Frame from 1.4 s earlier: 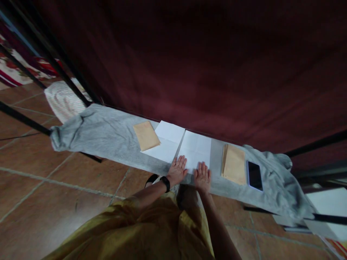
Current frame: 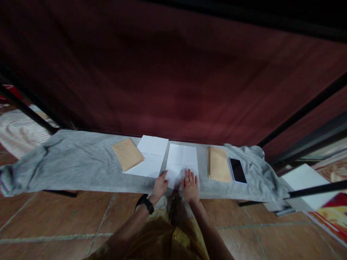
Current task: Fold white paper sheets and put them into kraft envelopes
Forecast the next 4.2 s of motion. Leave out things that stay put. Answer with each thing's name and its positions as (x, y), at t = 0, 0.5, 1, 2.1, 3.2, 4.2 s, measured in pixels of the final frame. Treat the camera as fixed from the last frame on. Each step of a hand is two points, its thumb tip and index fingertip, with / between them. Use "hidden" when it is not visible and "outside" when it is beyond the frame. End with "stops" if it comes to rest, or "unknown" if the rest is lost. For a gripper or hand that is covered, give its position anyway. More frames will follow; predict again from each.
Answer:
left hand: (166, 180)/(169, 171) (180, 179)/(181, 171) (181, 184)/(179, 171) (183, 162)/(181, 155) (182, 160)/(183, 153) (179, 157)/(180, 150)
right hand: (183, 180)/(185, 171) (183, 180)/(182, 171) (192, 176)/(196, 168) (189, 172)/(191, 164) (185, 154)/(186, 149) (182, 153)/(182, 148)

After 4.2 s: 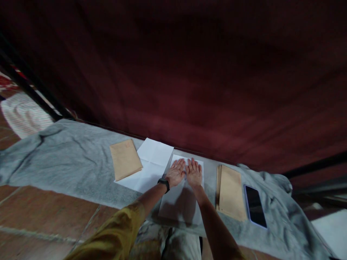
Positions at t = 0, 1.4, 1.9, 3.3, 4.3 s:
left hand: (184, 172)/(186, 163) (180, 203)/(179, 188) (177, 207)/(175, 190) (175, 214)/(176, 197) (164, 211)/(164, 196)
right hand: (188, 168)/(188, 161) (190, 196)/(192, 185) (194, 201)/(199, 190) (186, 214)/(190, 201) (200, 219)/(204, 206)

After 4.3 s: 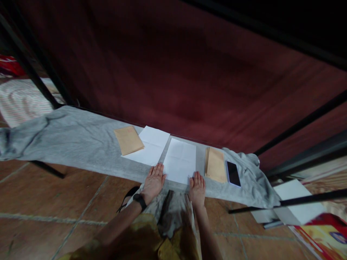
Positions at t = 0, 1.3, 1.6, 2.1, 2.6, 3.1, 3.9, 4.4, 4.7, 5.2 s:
left hand: (165, 175)/(163, 166) (172, 173)/(172, 164) (171, 172)/(170, 163) (171, 172)/(170, 162) (172, 171)/(171, 162) (177, 170)/(180, 162) (174, 166)/(173, 158) stops
right hand: (192, 181)/(195, 174) (186, 174)/(188, 167) (189, 175)/(192, 168) (191, 176)/(194, 169) (193, 174)/(194, 169) (181, 168)/(180, 163) (186, 167)/(188, 161) (190, 169)/(194, 164) (191, 170)/(194, 164) (194, 168)/(197, 164)

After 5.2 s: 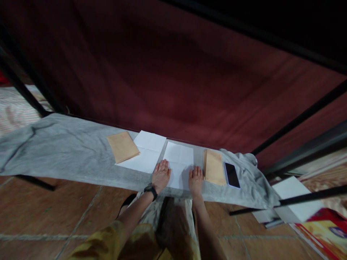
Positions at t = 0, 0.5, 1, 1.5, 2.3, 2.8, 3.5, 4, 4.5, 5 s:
left hand: (169, 170)/(168, 162) (175, 169)/(174, 161) (175, 168)/(173, 160) (172, 167)/(169, 159) (172, 167)/(169, 159) (178, 167)/(178, 159) (177, 164)/(178, 158) (173, 162)/(171, 155) (173, 162)/(170, 155) (175, 160)/(173, 155)
right hand: (192, 172)/(195, 168) (182, 170)/(184, 163) (183, 170)/(185, 164) (189, 171)/(191, 165) (190, 172)/(193, 166) (186, 167)/(187, 161) (183, 165)/(184, 159) (187, 166)/(189, 160) stops

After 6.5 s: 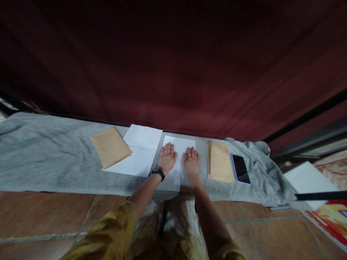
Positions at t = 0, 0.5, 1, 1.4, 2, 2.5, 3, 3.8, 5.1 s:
left hand: (175, 153)/(172, 145) (172, 153)/(167, 145) (172, 153)/(167, 145) (177, 152)/(175, 145) (181, 148)/(180, 142) (179, 144)/(178, 138) (178, 144)/(176, 137) (172, 152)/(169, 144) (168, 188)/(169, 176)
right hand: (186, 155)/(189, 149) (190, 156)/(195, 151) (180, 154)/(180, 147) (181, 153)/(180, 146) (183, 149)/(184, 143) (186, 146)/(188, 140) (190, 146)/(194, 141) (195, 155)/(199, 149) (192, 188)/(193, 176)

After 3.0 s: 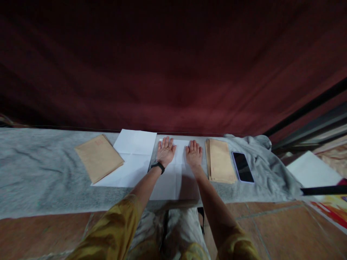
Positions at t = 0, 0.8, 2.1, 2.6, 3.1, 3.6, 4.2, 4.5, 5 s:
creased white paper sheet: (176, 166) (176, 166) (176, 166) (176, 166) (176, 166) (175, 168) (172, 170) (168, 175) (168, 182)
left hand: (174, 147)/(172, 139) (168, 156)/(165, 147) (166, 199)/(167, 184) (168, 205)/(166, 188) (165, 204)/(166, 189) (161, 204)/(166, 193) (155, 209)/(163, 205) (154, 219)/(159, 216) (150, 217)/(155, 215)
right hand: (188, 148)/(192, 142) (194, 158)/(197, 150) (192, 195)/(193, 182) (189, 203)/(189, 189) (189, 204)/(189, 189) (190, 205)/(189, 191) (193, 207)/(190, 194) (200, 209)/(196, 194) (196, 203)/(193, 191)

